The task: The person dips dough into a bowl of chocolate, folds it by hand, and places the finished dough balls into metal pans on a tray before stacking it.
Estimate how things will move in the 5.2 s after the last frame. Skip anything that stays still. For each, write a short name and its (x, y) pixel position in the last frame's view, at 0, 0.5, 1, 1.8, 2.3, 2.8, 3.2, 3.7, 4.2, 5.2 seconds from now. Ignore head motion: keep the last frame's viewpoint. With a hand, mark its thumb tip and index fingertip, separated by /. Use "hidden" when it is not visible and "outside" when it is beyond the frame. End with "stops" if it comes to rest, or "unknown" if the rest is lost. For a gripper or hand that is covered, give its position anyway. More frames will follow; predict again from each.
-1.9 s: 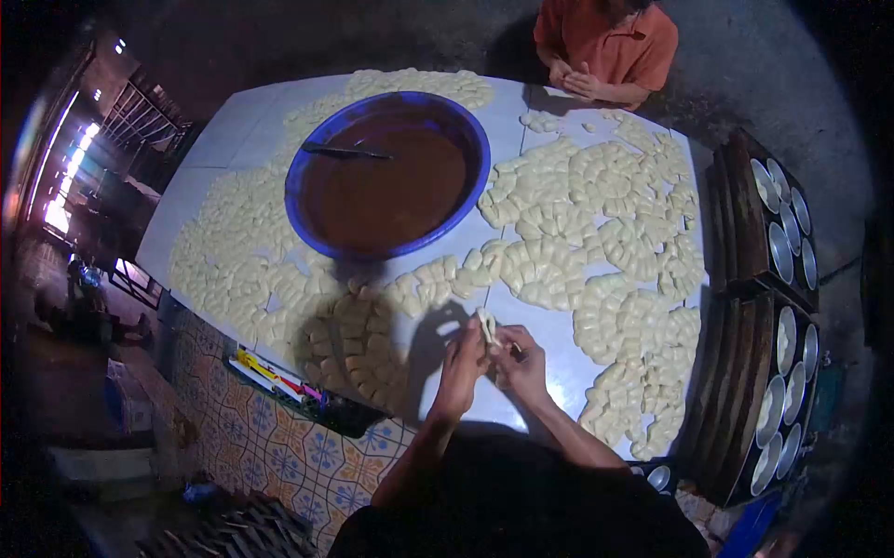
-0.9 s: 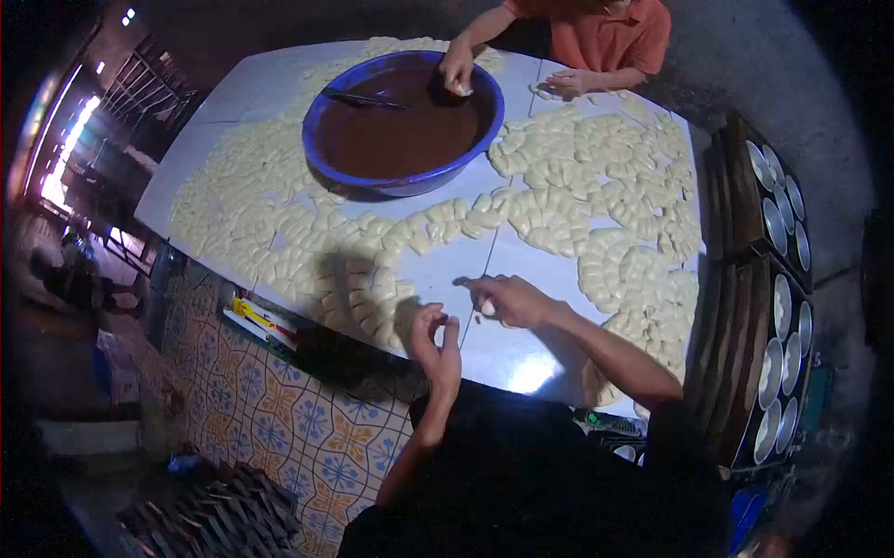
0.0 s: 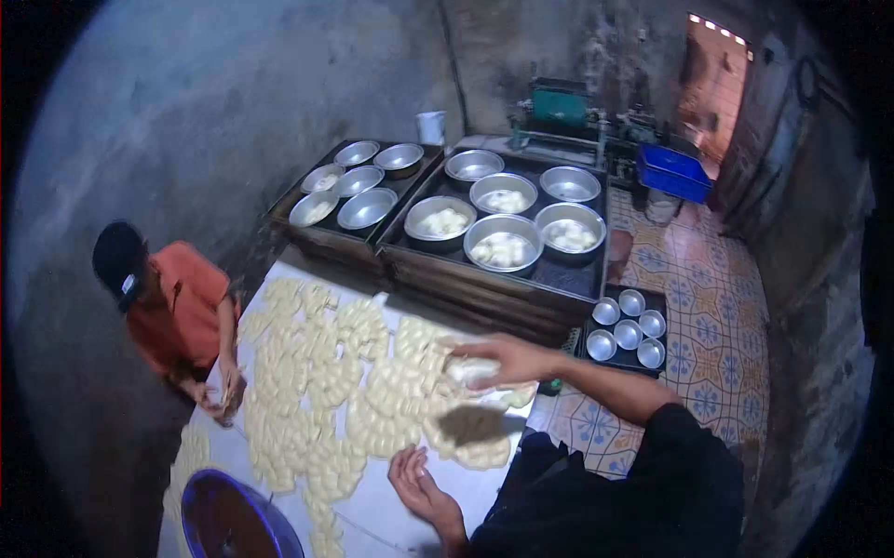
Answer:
bunch of filled dough balls: (471, 368) (560, 192) (562, 169) hidden hidden hidden hidden hidden hidden hidden
pale dough piece: hidden hidden hidden outside (381, 555) (389, 537) (277, 534) (282, 549) (377, 539) hidden
left hand: (416, 469)/(400, 454) (456, 387)/(452, 386) (414, 472)/(407, 467) outside outside/(362, 547) (386, 539)/(388, 528) (259, 556)/(272, 532) (276, 545)/(284, 546) (383, 539)/(375, 532) outside
right hand: (469, 389)/(446, 355) (556, 183)/(552, 178) (497, 370)/(474, 367) outside (378, 553)/(357, 548) (381, 544)/(375, 546) (361, 518)/(339, 506) (365, 520)/(359, 515) (388, 534)/(373, 535) (401, 536)/(382, 533)

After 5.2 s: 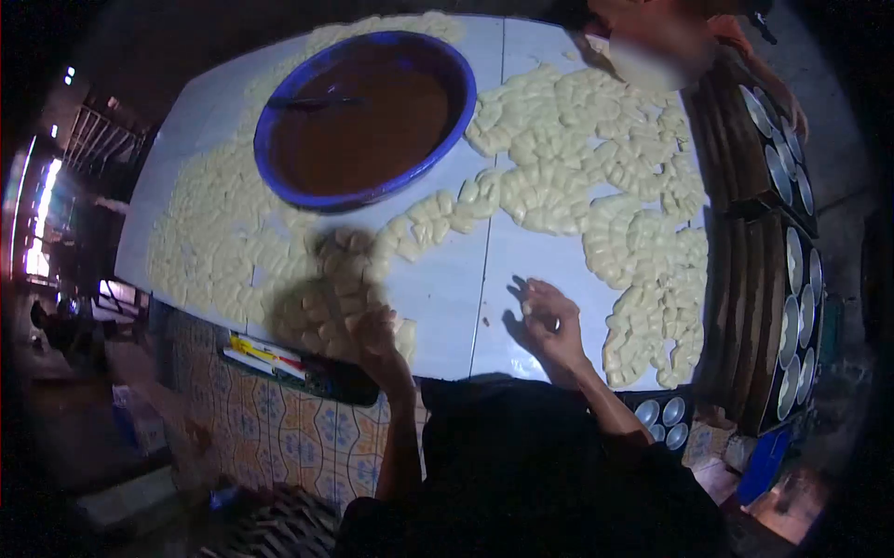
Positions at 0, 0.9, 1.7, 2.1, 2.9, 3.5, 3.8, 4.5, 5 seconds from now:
pale dough piece: (377, 321) (510, 310) (390, 170) (444, 214) (521, 314) (530, 282) (524, 291) (524, 291) hidden
pale dough piece: hidden hidden hidden hidden hidden hidden (340, 349) (459, 326) (521, 267)
left hand: (389, 324)/(385, 311) (509, 320)/(505, 302) (408, 123)/(402, 157) (428, 196)/(433, 191) (517, 309)/(515, 306) (479, 314)/(461, 279) (352, 358)/(351, 344) (451, 339)/(444, 318) (407, 261)/(502, 237)
right hand: (521, 322)/(517, 298) (514, 313)/(516, 301) (517, 283)/(508, 240) (510, 272)/(495, 259) (523, 312)/(519, 298) (533, 290)/(529, 269) (473, 330)/(471, 318) (457, 336)/(469, 326) (515, 301)/(493, 251)

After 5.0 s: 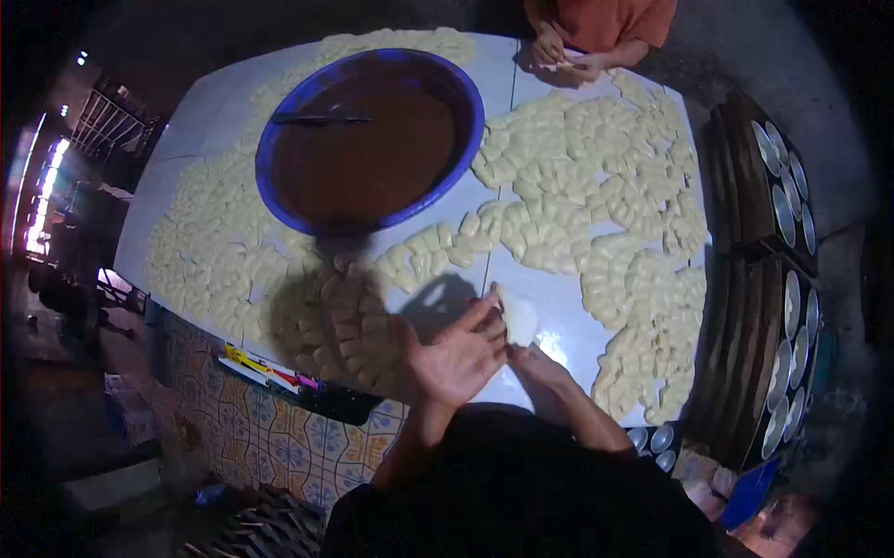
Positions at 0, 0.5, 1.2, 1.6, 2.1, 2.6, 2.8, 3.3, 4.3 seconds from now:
pale dough piece: (515, 317) (408, 198) (498, 334) (505, 357) (510, 370) (535, 307) (527, 311) (527, 311) hidden
pale dough piece: hidden hidden hidden hidden hidden hidden (358, 357) (391, 366) (441, 199)
left hand: (403, 309)/(499, 289) (409, 146)/(403, 142) (484, 333)/(461, 293) (504, 376)/(504, 346) (502, 366)/(502, 361) (461, 358)/(424, 326) (358, 366)/(349, 352) (373, 381)/(352, 344) (381, 169)/(427, 179)
right hand: (507, 352)/(489, 295) (520, 312)/(511, 269) (501, 338)/(499, 326) (516, 362)/(512, 354) (513, 366)/(507, 355) (536, 322)/(531, 298) (551, 310)/(543, 292) (393, 367)/(398, 352) (519, 334)/(504, 255)

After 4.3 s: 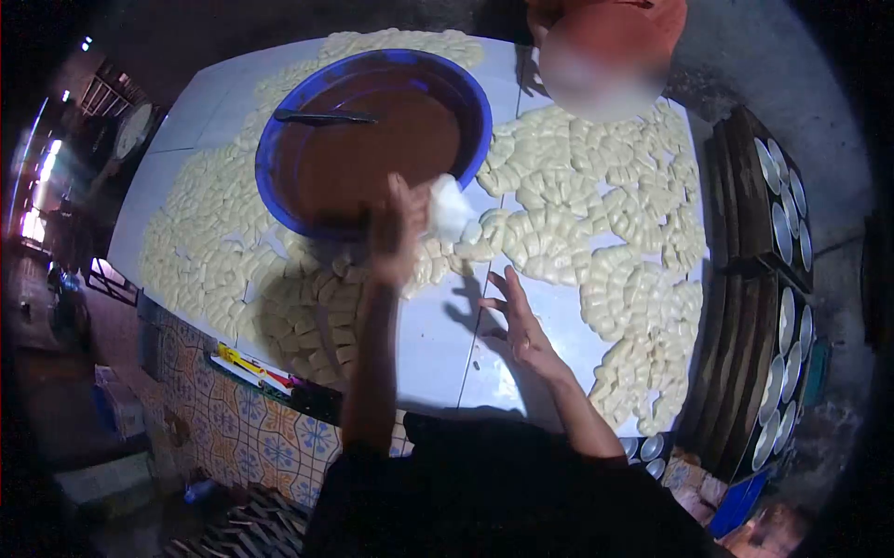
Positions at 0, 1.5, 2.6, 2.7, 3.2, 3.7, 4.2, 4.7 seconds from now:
pale dough piece: (447, 208) (514, 348) (529, 323) (548, 328) stops
pale dough piece: hidden hidden hidden hidden (391, 365) (398, 383) (471, 360) (413, 189)
left hand: (388, 176)/(433, 187) (501, 372)/(504, 351) (353, 358)/(356, 353) (336, 364)/(339, 355) (367, 346)/(379, 325) (363, 357)/(366, 340) (464, 371)/(461, 355) (387, 164)/(414, 177)
right hand: (525, 350)/(509, 267) (528, 345)/(523, 335) (544, 342)/(552, 320) (452, 355)/(446, 346) (418, 372)/(419, 368) (407, 394)/(400, 379) (478, 347)/(474, 326) (492, 366)/(486, 289)

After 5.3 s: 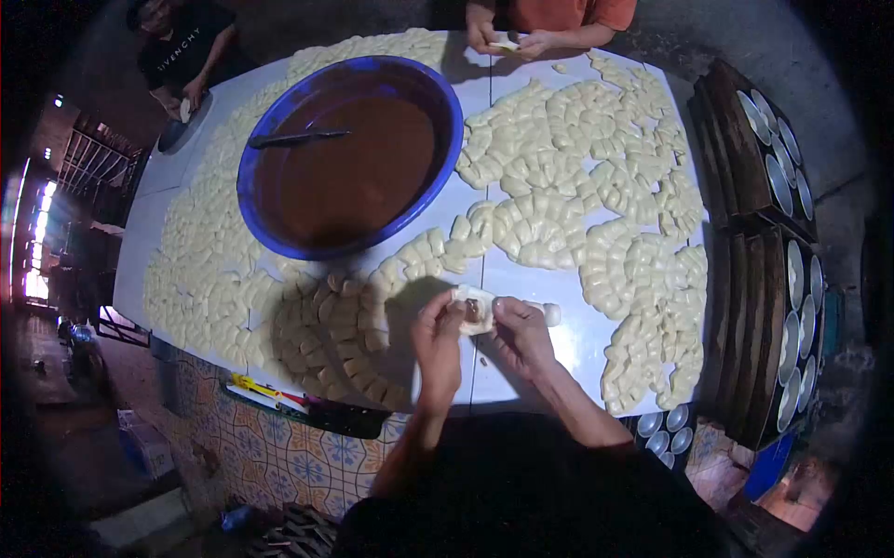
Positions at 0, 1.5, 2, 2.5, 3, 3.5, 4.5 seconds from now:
pale dough piece: (474, 310) (537, 384) hidden hidden hidden hidden hidden
pale dough piece: hidden hidden hidden (423, 392) (472, 358) (390, 209) (492, 350)
left hand: (463, 305)/(465, 289) (534, 382)/(528, 369) (379, 369)/(384, 363) (389, 385)/(403, 368) (427, 352)/(452, 330) (392, 175)/(382, 178) (480, 362)/(477, 330)
right hand: (498, 305)/(482, 304) (543, 383)/(535, 359) (473, 361)/(465, 346) (434, 416)/(413, 398) (449, 376)/(439, 327) (483, 340)/(473, 274) (500, 371)/(493, 357)

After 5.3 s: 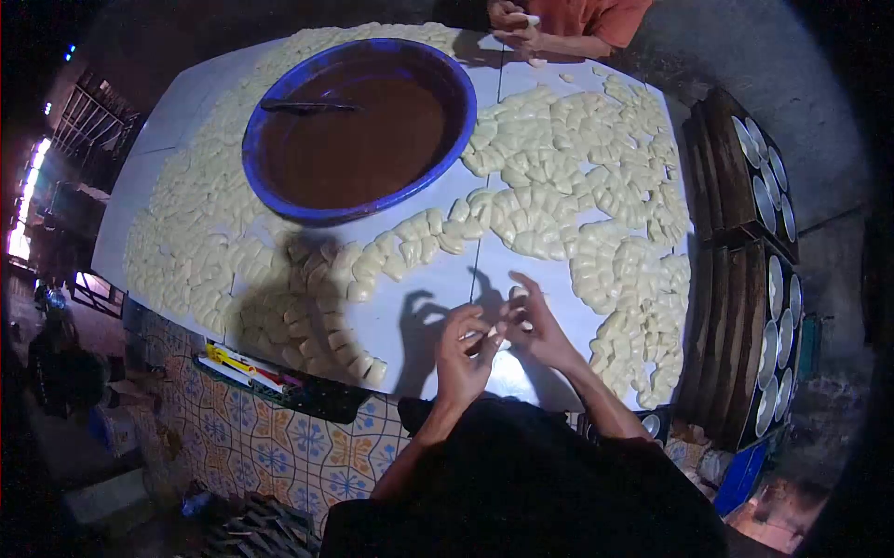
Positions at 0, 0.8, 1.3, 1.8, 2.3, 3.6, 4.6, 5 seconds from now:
dark baking tray with round metal pans: (758, 177) (758, 177) (758, 177) (758, 177) (758, 177) (810, 243) (791, 350) (791, 350)
bunch of filled dough balls: hidden (526, 313) (649, 355) (811, 301) (793, 303) (793, 303) hidden hidden
pale dough piece: (496, 336) (504, 317) hidden hidden hidden hidden hidden hidden
left hand: (501, 340)/(488, 318) (497, 314)/(493, 299) (546, 330)/(546, 318) (592, 337)/(591, 334) (593, 339)/(588, 339) (794, 240)/(799, 233) (747, 429)/(765, 403) (538, 387)/(542, 380)
right hand: (499, 329)/(498, 292) (528, 346)/(517, 306) (667, 364)/(660, 328) (811, 298)/(811, 291) (808, 297)/(811, 290) (834, 304)/(833, 303) (809, 425)/(816, 427) (610, 390)/(604, 375)

